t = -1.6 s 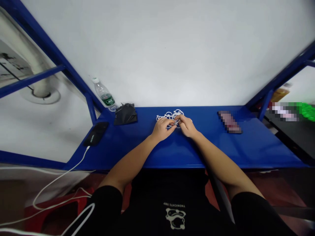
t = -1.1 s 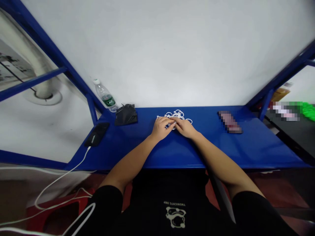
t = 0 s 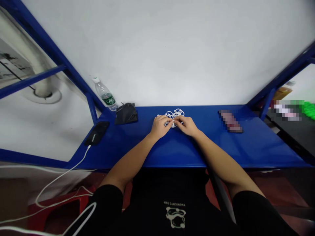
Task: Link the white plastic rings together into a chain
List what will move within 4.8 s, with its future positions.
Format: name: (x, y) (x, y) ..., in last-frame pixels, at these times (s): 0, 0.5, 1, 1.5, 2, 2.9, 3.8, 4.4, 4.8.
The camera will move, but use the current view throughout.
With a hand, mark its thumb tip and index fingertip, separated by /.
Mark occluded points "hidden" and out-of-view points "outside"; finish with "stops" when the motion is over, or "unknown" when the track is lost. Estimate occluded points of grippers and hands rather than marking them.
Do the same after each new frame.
white plastic ring: (174, 124) (173, 125) (173, 139) (170, 147) stops
white plastic ring: hidden hidden (186, 128) (181, 126) (177, 122) (175, 125) (175, 139) stops
left hand: (173, 121)/(172, 122) (173, 122)/(172, 124) (175, 136)/(174, 137) (176, 130)/(174, 128) (172, 125)/(172, 123) (174, 123)/(174, 124) (178, 133)/(181, 130) (173, 122)/(174, 120) (172, 123)/(174, 123)
right hand: (175, 121)/(173, 121) (174, 122)/(173, 123) (185, 122)/(183, 123) (182, 127)/(179, 127) (178, 122)/(176, 121) (175, 123)/(175, 124) (182, 121)/(180, 119) (175, 121)/(172, 120) (174, 123)/(175, 124)

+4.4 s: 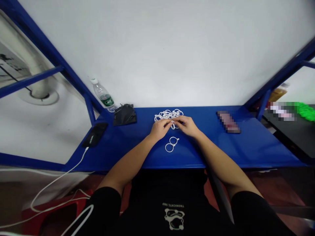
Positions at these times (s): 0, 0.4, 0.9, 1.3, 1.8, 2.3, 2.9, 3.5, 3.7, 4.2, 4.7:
white plastic ring: (173, 125) (172, 125) (175, 133) (173, 137) stops
white plastic ring: hidden hidden (177, 124) (177, 125) (174, 123) (173, 121) (173, 125) (173, 128) (173, 129) (170, 132) (168, 135)
left hand: (172, 123)/(172, 121) (171, 124)/(173, 124) (174, 130)/(175, 131) (176, 135)/(176, 135) (175, 128)/(175, 127) (173, 126)/(174, 125) (172, 123)/(172, 122) (172, 124)/(172, 127) (171, 125)/(171, 128) (174, 131)/(176, 128) (169, 122)/(172, 119)
right hand: (174, 122)/(171, 121) (173, 124)/(174, 125) (178, 118)/(177, 116) (179, 122)/(177, 123) (176, 121)/(172, 119) (175, 118)/(174, 117) (173, 122)/(173, 122) (172, 124)/(174, 125) (175, 120)/(176, 124) (180, 124)/(177, 122) (175, 127)/(173, 127)

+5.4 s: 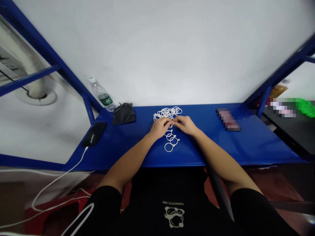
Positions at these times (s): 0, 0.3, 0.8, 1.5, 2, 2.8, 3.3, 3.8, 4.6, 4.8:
white plastic ring: hidden hidden hidden (167, 119) (170, 120) (170, 122) (170, 122) (170, 122) (172, 125) (172, 125)
right hand: (171, 124)/(173, 124) (172, 122)/(172, 123) (173, 125)/(173, 127) (172, 123)/(171, 123) (173, 120)/(171, 116) (173, 121)/(174, 121) stops

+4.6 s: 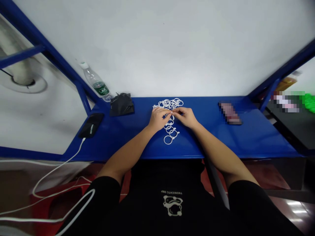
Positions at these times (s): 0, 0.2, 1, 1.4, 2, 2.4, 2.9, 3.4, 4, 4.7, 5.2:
white plastic ring: (172, 117) (172, 117) (173, 118) (176, 120) (180, 125) stops
white plastic ring: hidden hidden hidden (170, 114) (170, 114) (170, 116) (172, 115) (172, 115) (177, 120) (186, 125) (186, 125)
left hand: (171, 113)/(172, 114) (170, 113)/(172, 114) (167, 110)/(168, 109) (167, 115)/(167, 111) (167, 111)/(167, 112) (168, 113)/(169, 114) (170, 113)/(172, 113) (171, 114)/(170, 117) (164, 115)/(166, 114) (171, 114)/(170, 115) (171, 114)/(170, 116)
right hand: (172, 113)/(172, 113) (171, 114)/(173, 114) (174, 113)/(176, 114) (175, 119)/(175, 120) (172, 114)/(171, 112) (171, 115)/(172, 114) (173, 114)/(171, 113) (174, 115)/(171, 115) (173, 122)/(172, 121) (174, 115)/(172, 115) (174, 114)/(172, 113)

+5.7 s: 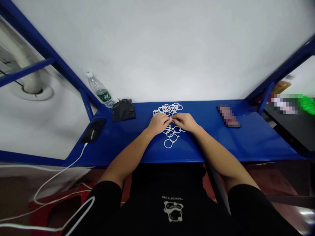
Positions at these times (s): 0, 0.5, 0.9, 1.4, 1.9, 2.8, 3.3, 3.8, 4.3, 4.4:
white plastic ring: (171, 119) (172, 123) (174, 122) (169, 124) (165, 130) (162, 131) stops
white plastic ring: hidden hidden hidden hidden (174, 115) (172, 116) (172, 119) (164, 129) stops
left hand: (171, 120)/(170, 121) (171, 121)/(170, 123) (171, 120)/(170, 122) (173, 125)/(174, 123) (173, 124)/(174, 125) (170, 118)/(170, 120) (170, 118)/(170, 119) (162, 118)/(163, 115) (162, 115)/(165, 114) (166, 115)/(168, 115)

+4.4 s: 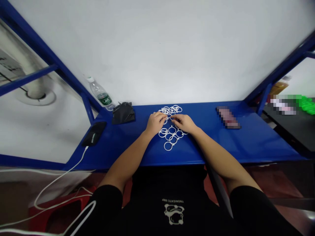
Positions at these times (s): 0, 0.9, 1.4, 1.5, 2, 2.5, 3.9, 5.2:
white plastic ring: (167, 119) (170, 124) (170, 123) (170, 124) (166, 127) stops
white plastic ring: hidden hidden hidden hidden (174, 117) (169, 117) (171, 122) (179, 126)
left hand: (166, 117)/(167, 117) (169, 121)/(169, 118) (167, 122)/(168, 121) (167, 122)/(168, 121) (171, 124)/(173, 125) (166, 115)/(168, 116) (170, 120)/(171, 120) (166, 121)/(165, 114)
right hand: (173, 121)/(170, 118) (172, 123)/(171, 123) (172, 123)/(171, 123) (171, 123)/(171, 124) (176, 120)/(173, 118) (172, 121)/(169, 121) (172, 120)/(174, 121) (181, 117)/(179, 109)

